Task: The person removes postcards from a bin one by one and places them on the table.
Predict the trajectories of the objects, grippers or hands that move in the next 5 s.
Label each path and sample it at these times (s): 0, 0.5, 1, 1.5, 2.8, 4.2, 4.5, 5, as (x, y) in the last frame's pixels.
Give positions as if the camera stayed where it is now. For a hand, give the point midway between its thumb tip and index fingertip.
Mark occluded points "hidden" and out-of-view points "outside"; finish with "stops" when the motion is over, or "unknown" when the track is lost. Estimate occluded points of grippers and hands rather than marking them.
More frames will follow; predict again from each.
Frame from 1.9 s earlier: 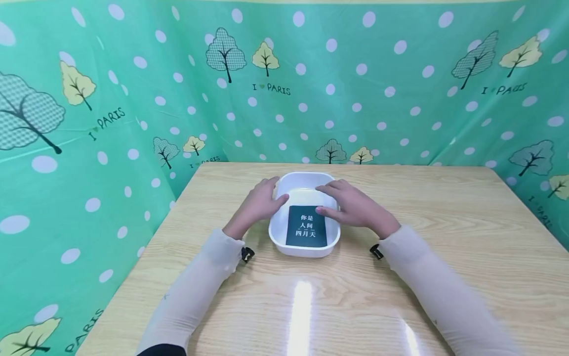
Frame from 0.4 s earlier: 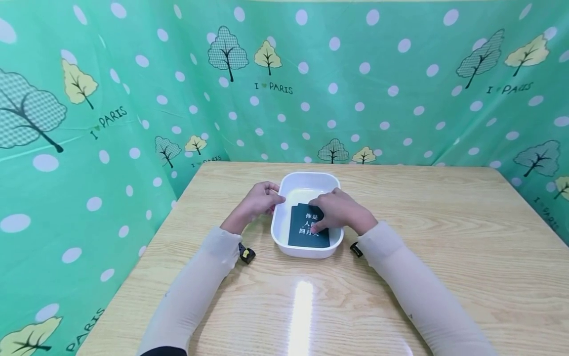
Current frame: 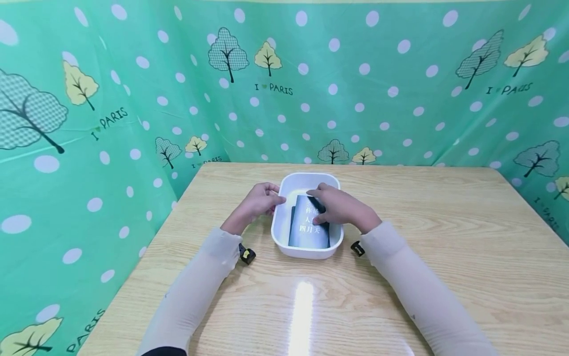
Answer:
dark green postcard with three lines of large white characters: (310, 222) (323, 194) (361, 176) (379, 190) (367, 211) stops
right hand: (307, 209) (326, 169) (372, 146) (388, 161) (369, 193) (312, 195) (304, 205) (304, 215)

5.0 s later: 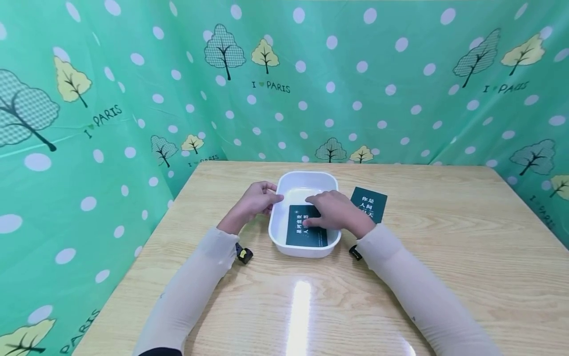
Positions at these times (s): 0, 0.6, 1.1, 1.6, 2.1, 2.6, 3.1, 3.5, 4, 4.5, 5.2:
dark green postcard with two bold text lines and a small emblem: (307, 225) (307, 225) (307, 225) (306, 223) (306, 221) (305, 214) (315, 188) (331, 176) (357, 167) (372, 175) (366, 203)
right hand: (301, 213) (303, 216) (302, 215) (302, 212) (303, 207) (305, 187) (326, 161) (345, 149) (374, 140) (390, 149) (371, 178)

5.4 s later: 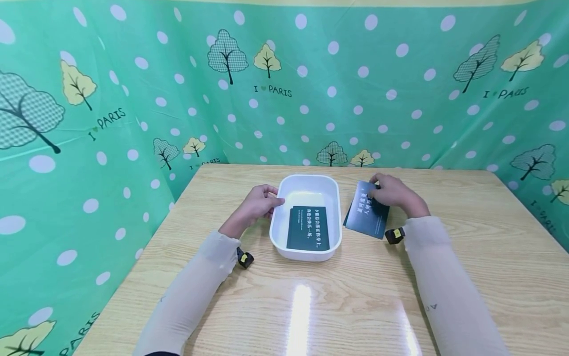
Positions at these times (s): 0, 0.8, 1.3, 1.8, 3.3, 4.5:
right hand: (368, 187) (368, 197) (367, 198) (367, 197) (303, 204) (303, 220)

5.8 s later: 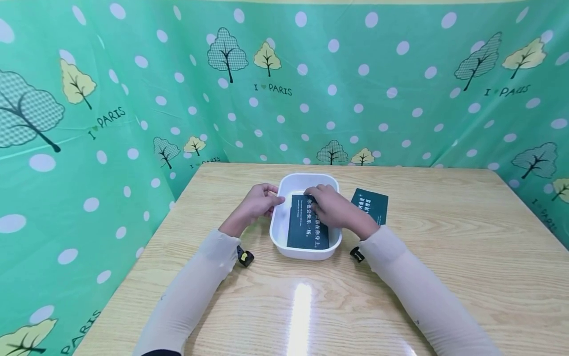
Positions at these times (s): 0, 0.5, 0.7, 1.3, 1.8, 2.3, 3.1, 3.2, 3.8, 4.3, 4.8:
dark green postcard with two long lines of white text: (309, 222) (309, 211) (317, 195) (356, 168) (375, 175) (373, 195) (368, 206) (367, 208) (366, 210) (365, 211) (369, 207)
right hand: (304, 201) (312, 183) (324, 168) (373, 140) (392, 146) (383, 167) (366, 189) (365, 192) (364, 196) (365, 197) (357, 182)

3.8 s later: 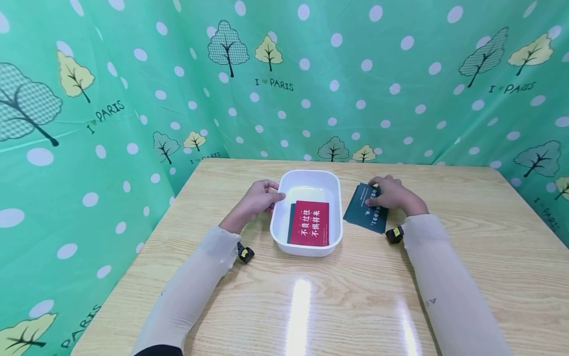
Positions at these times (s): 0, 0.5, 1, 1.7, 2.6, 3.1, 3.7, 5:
right hand: (365, 193) (366, 195) (359, 179) (314, 182) (305, 210) (306, 215) (306, 218) (306, 195)

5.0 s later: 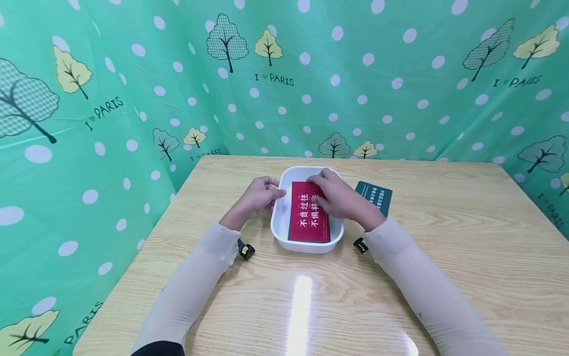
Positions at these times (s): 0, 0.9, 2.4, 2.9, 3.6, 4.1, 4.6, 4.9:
red postcard with white characters: (309, 212) (313, 189) (380, 158) (376, 179) (370, 196) (369, 200) stops
right hand: (307, 192) (319, 168) (400, 134) (391, 154) (379, 171) (373, 185) (371, 189) (371, 190)

